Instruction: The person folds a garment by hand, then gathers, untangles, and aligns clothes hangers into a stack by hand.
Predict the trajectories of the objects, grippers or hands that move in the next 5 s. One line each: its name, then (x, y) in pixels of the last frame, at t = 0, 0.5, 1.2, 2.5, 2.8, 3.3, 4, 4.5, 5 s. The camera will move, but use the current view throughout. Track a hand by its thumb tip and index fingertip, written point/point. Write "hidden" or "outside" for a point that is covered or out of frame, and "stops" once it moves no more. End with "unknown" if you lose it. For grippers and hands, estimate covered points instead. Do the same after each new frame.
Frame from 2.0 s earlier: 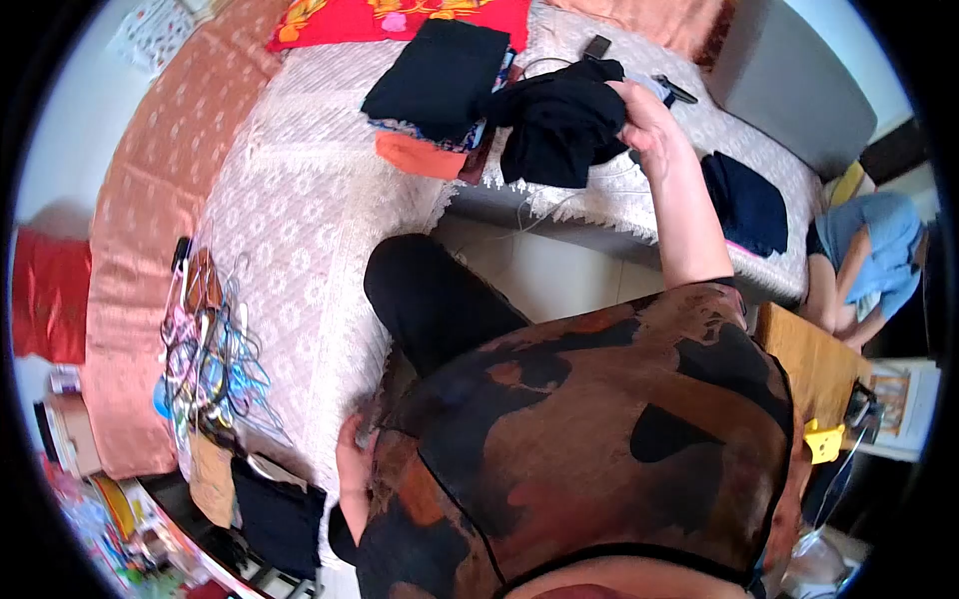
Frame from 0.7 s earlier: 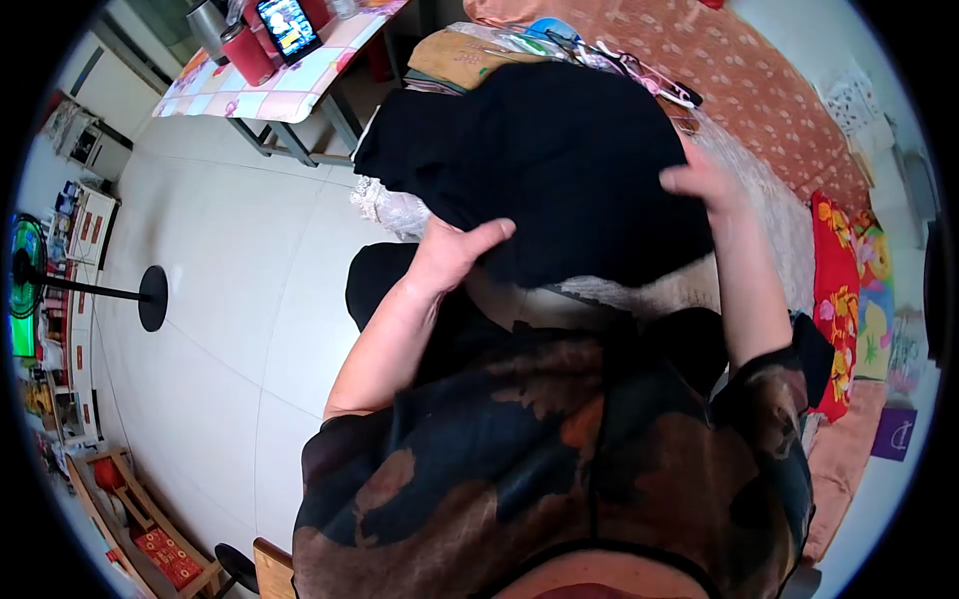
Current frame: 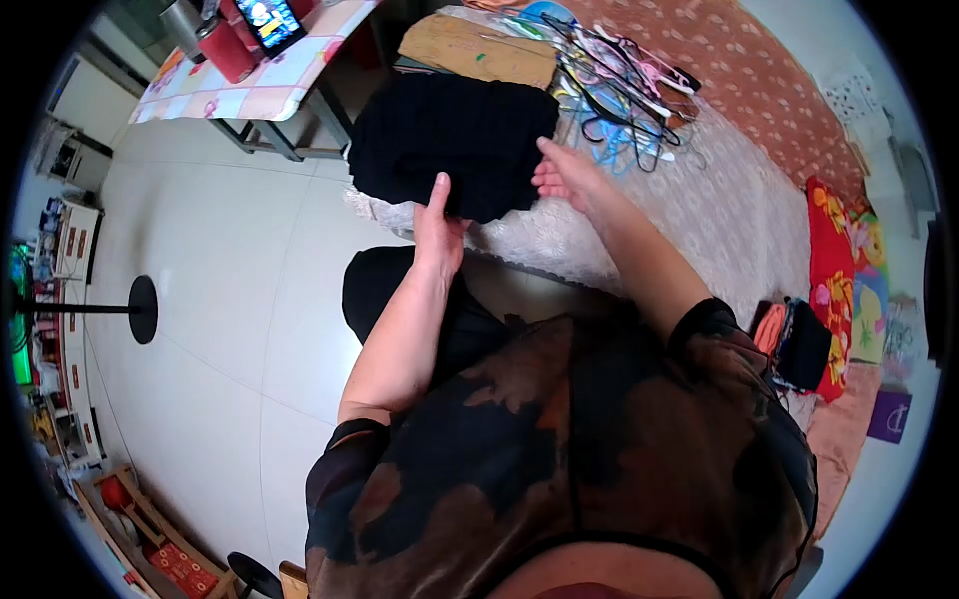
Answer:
left hand: (439, 175)/(441, 169) (507, 202)/(518, 227) (441, 159)/(457, 149) (396, 75)/(384, 78) (401, 100)/(381, 83) (384, 155)/(400, 135) (491, 61)/(477, 30) (398, 64)/(382, 73) (386, 47)/(373, 53)
right hand: (539, 140)/(540, 158) (548, 164)/(516, 190) (533, 181)/(523, 178) (539, 113)/(531, 104) (539, 124)/(537, 99) (515, 145)/(513, 134) (482, 93)/(492, 78) (522, 83)/(541, 85) (551, 72)/(548, 79)

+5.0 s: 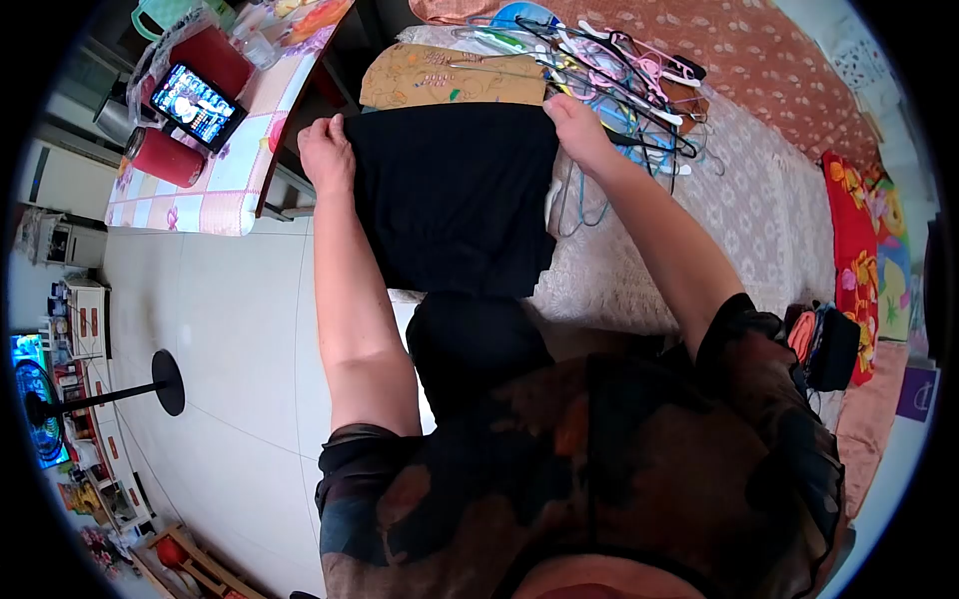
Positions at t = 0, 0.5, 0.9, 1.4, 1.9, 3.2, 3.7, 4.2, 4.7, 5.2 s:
black plastic hanger: (617, 82) (617, 82) (617, 82) (617, 82) (617, 82) (617, 82) (608, 62) (640, 115) (712, 159) (710, 259)
black plastic hanger: (625, 135) (625, 135) (625, 135) (625, 135) (625, 135) (625, 135) (625, 135) (632, 174) (725, 314) (725, 314)
white and pink plastic hanger: hidden hidden hidden hidden hidden (634, 69) (634, 69) (662, 146) (744, 248) (744, 248)
pile of colorful hangers: (622, 97) (622, 97) (622, 97) (622, 97) (622, 97) (622, 97) (631, 95) (656, 112) (662, 128) (662, 128)
left hand: (338, 113)/(326, 121) (336, 121)/(320, 138) (431, 156)/(396, 118) (417, 189)/(373, 160) (613, 338)/(608, 303) (635, 279)/(641, 243) (654, 119)/(659, 86) (673, 191)/(684, 176) (726, 230)/(737, 212) (675, 371)/(711, 356)
right hand: (541, 105)/(539, 114) (543, 107)/(542, 111) (475, 163)/(483, 133) (557, 286)/(547, 264) unknown

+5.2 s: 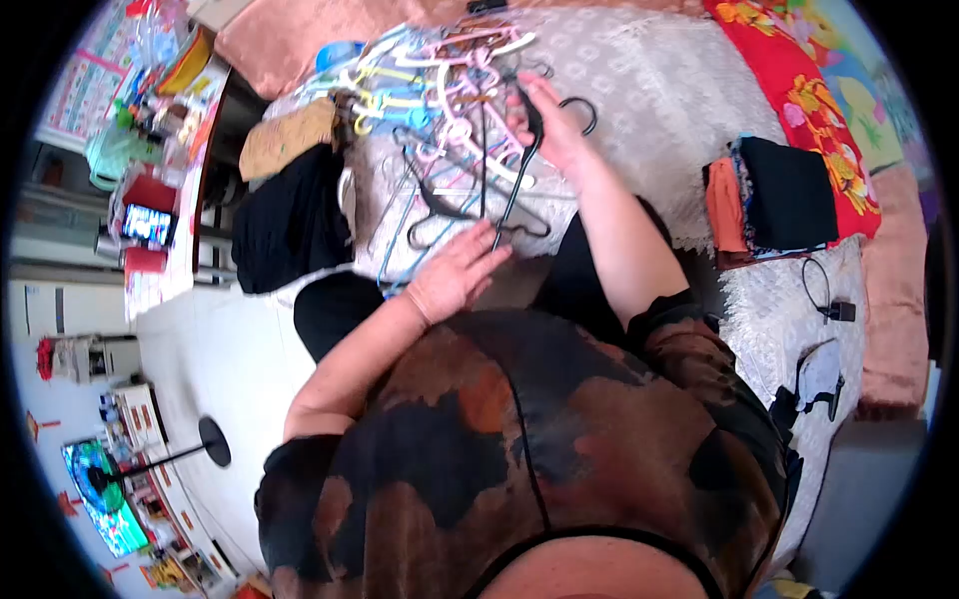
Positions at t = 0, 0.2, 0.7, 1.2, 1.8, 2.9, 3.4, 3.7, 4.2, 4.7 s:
black plastic hanger: (517, 157) (533, 161) (530, 188) (502, 207) (548, 205) (583, 146) (573, 186) (553, 193) (561, 217) (579, 202)
black plastic hanger: (457, 202) (457, 202) (462, 201) (439, 206) (526, 200) (578, 141) (568, 180) (548, 186) (554, 213) (573, 198)
thin blue hanger: (412, 225) (412, 225) (412, 225) (412, 225) hidden (439, 207) (319, 200) (291, 204) (499, 232) (552, 195)
left hand: (483, 278)/(507, 248) (432, 283)/(434, 264) (410, 232)/(403, 222) (432, 148)/(425, 143) (477, 186)/(470, 170) (406, 188)/(397, 187) (343, 164)/(342, 164) (298, 157)/(308, 141) (495, 226)/(505, 213) (471, 195)/(480, 197)
right hand: (530, 88)/(519, 78) (529, 101)/(519, 98) (499, 131)/(498, 124) (465, 165)/(457, 130) (533, 163)/(509, 151) (606, 102)/(608, 94) (569, 121)/(557, 107) (542, 126)/(529, 111) (553, 169)/(538, 160) (596, 161)/(581, 155)

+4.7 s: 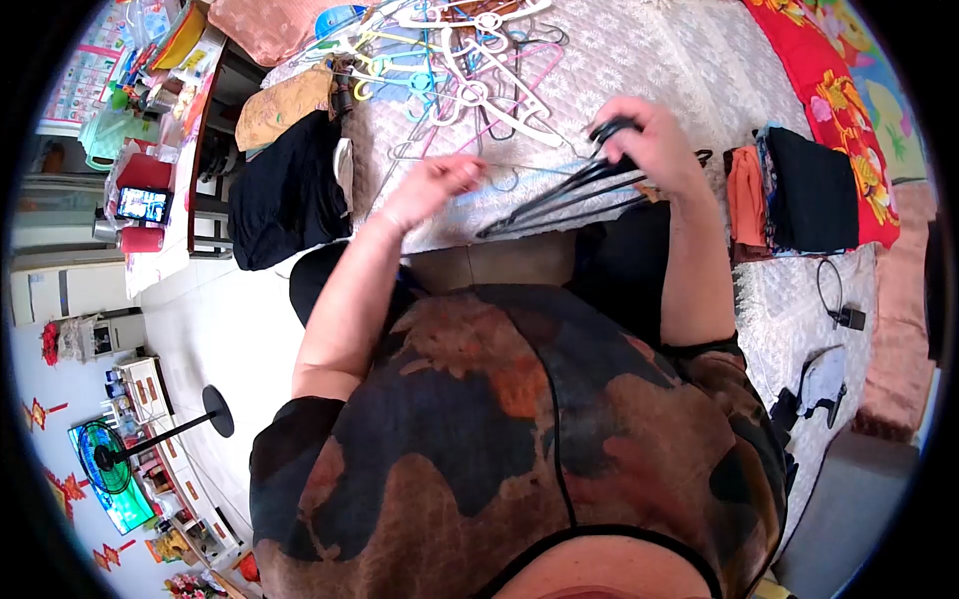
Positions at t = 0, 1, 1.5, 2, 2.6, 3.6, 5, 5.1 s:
black plastic hanger: (592, 187) (613, 89) (546, 101) (493, 163) (553, 187) (612, 130) (559, 164) (537, 171)
black plastic hanger: (586, 181) (618, 84) (553, 98) (488, 164) (548, 187) (608, 129) (554, 163) (532, 171)
thin blue hanger: (562, 177) (617, 65) (571, 137) (506, 197) (567, 210) (621, 154) (566, 182) (545, 189)
silver wire hanger: (442, 165) (347, 167) (300, 193) (455, 191) (525, 196) (581, 143) (540, 179) (518, 188)
white and pink plastic hanger: (474, 94) (474, 94) (474, 94) (474, 94) (474, 94) (485, 98) (504, 129) (523, 152)
left hand: (473, 169)/(484, 171) (306, 120)/(318, 111) (284, 139)/(291, 115) (458, 147)/(461, 126) (522, 170)/(522, 149) (468, 134)/(459, 122) (474, 79)/(496, 56) (503, 76)/(526, 47)
right hand: (613, 140)/(597, 132) (672, 61)/(671, 44) (577, 28)/(585, 13) (473, 104)/(470, 50) (491, 104)/(476, 55) (633, 35)/(620, 21) (530, 88)/(530, 32) (528, 91)/(532, 25)

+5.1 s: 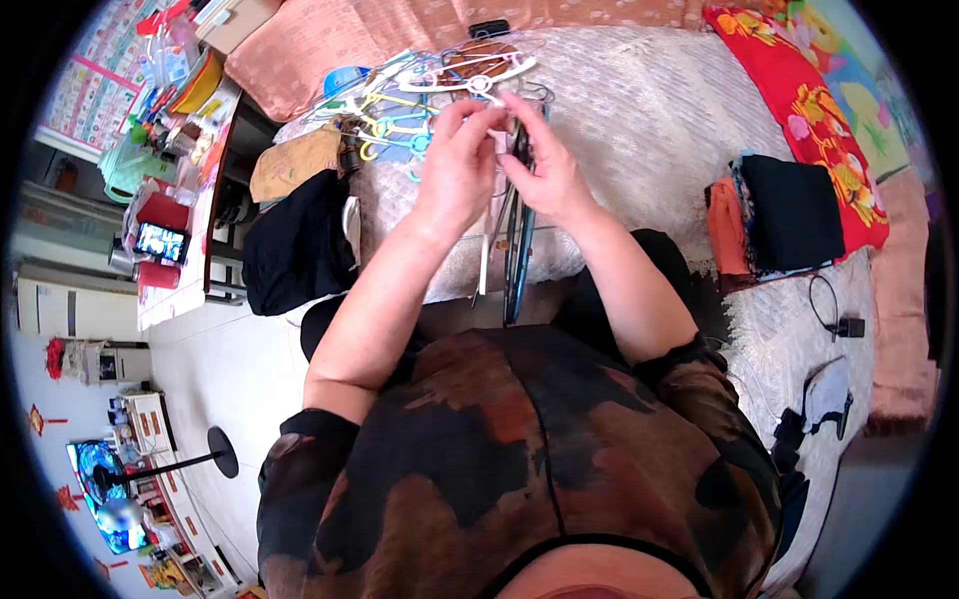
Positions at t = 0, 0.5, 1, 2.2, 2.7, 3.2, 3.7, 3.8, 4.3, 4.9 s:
black plastic hanger: (517, 225) (537, 221) (570, 178) (560, 199) (562, 204) (551, 195) (564, 193) (567, 190) (563, 166) (587, 179)
black plastic hanger: (512, 225) (533, 221) (566, 178) (556, 199) (558, 204) (547, 195) (561, 193) (564, 190) (558, 165) (583, 179)
thin blue hanger: (526, 240) (544, 234) hidden (574, 221) (573, 218) (562, 209) (572, 207) (575, 205) (559, 190) (592, 200)
silver wire hanger: (496, 240) (500, 245) (535, 204) (536, 225) (547, 217) (542, 211) (548, 221) (553, 219) (532, 186) (560, 209)
white and pink plastic hanger: (490, 210) (513, 216) (529, 126) (515, 153) (539, 204) (536, 199) (551, 194) (560, 191) (551, 166) (570, 187)
silver wire hanger: hidden hidden hidden hidden (451, 187) (451, 179) (365, 196) (359, 211) (510, 192) (539, 182)
left hand: (485, 142)/(503, 115) (529, 132)/(530, 113) (449, 148)/(445, 144) (497, 199)/(491, 184) (515, 214)/(515, 213) (457, 182)/(434, 174) (373, 171)/(369, 175) (361, 168)/(363, 166) (488, 234)/(496, 233) (511, 250)/(512, 229)
right hand: (506, 154)/(506, 95) (523, 138)/(536, 93) (561, 87)/(566, 63) (526, 109)/(522, 86) (523, 127)/(507, 114) (515, 135)/(501, 116) (538, 113)/(524, 99) (545, 107)/(534, 96) (589, 91)/(586, 68) (582, 105)/(576, 82)

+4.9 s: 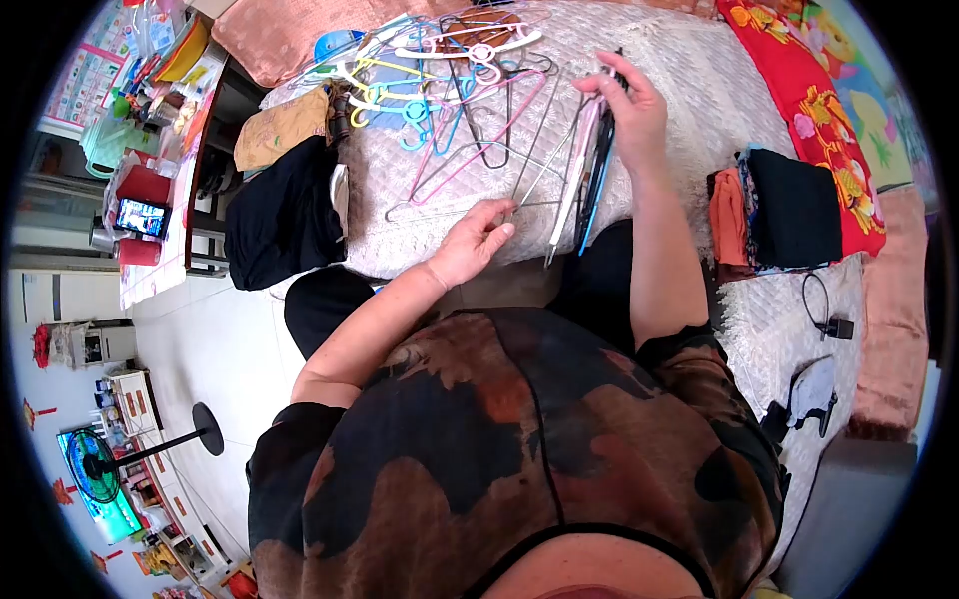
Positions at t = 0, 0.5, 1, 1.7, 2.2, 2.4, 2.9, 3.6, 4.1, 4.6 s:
black plastic hanger: (596, 157) (610, 171) (607, 164) (581, 161) (600, 169) (598, 166) (595, 162) (576, 167) (587, 168) (592, 166)
black plastic hanger: (592, 157) (605, 170) (602, 163) (575, 161) (595, 169) (593, 166) (591, 162) (571, 167) (583, 168) (587, 166)
thin blue hanger: (601, 180) (609, 190) (607, 187) (582, 180) (601, 187) (601, 184) (600, 181) (580, 183) (592, 186) (595, 182)
silver wire hanger: (566, 187) (581, 189) (579, 175) (545, 169) (579, 182) (579, 176) (576, 172) (555, 172) (572, 177) (576, 173)
white and pink plastic hanger: (577, 165) (595, 167) (590, 151) (543, 157) (583, 168) (581, 162) (578, 157) (548, 161) (575, 167) (580, 166)
silver wire hanger: (547, 157) (579, 166) (580, 159) (553, 157) (571, 166) (570, 163) (570, 158) (546, 162) (566, 165) (567, 163)
silver wire hanger: (479, 204) (487, 206) (405, 193) (531, 172) (562, 174) (561, 171) (560, 166) (536, 171) (548, 166) (550, 165)
thin pink hanger: (468, 138) (468, 138) (468, 138) (468, 138) (479, 129) (489, 143) (497, 133) (537, 140) (557, 163) (562, 166)
thin dark brown hanger: (487, 112) (487, 112) (487, 112) (487, 112) (487, 112) (487, 112) (487, 112) (487, 112) (491, 104) (465, 113)
left hand: (510, 226)/(512, 204) (414, 207)/(403, 194) (411, 178)/(422, 191) (500, 225)/(500, 205) (425, 184)/(412, 160) (432, 189)/(422, 187) (445, 166)/(441, 170) (498, 205)/(499, 183) (510, 185)/(509, 156) (482, 182)/(466, 187)
right hand: (597, 81)/(592, 57) (619, 83)/(610, 71) (629, 72)/(620, 56) (577, 87)/(579, 54) (590, 90)/(582, 75) (590, 86)/(582, 71) (594, 78)/(592, 57) (571, 89)/(571, 58) (587, 81)/(582, 65) (592, 84)/(587, 66)

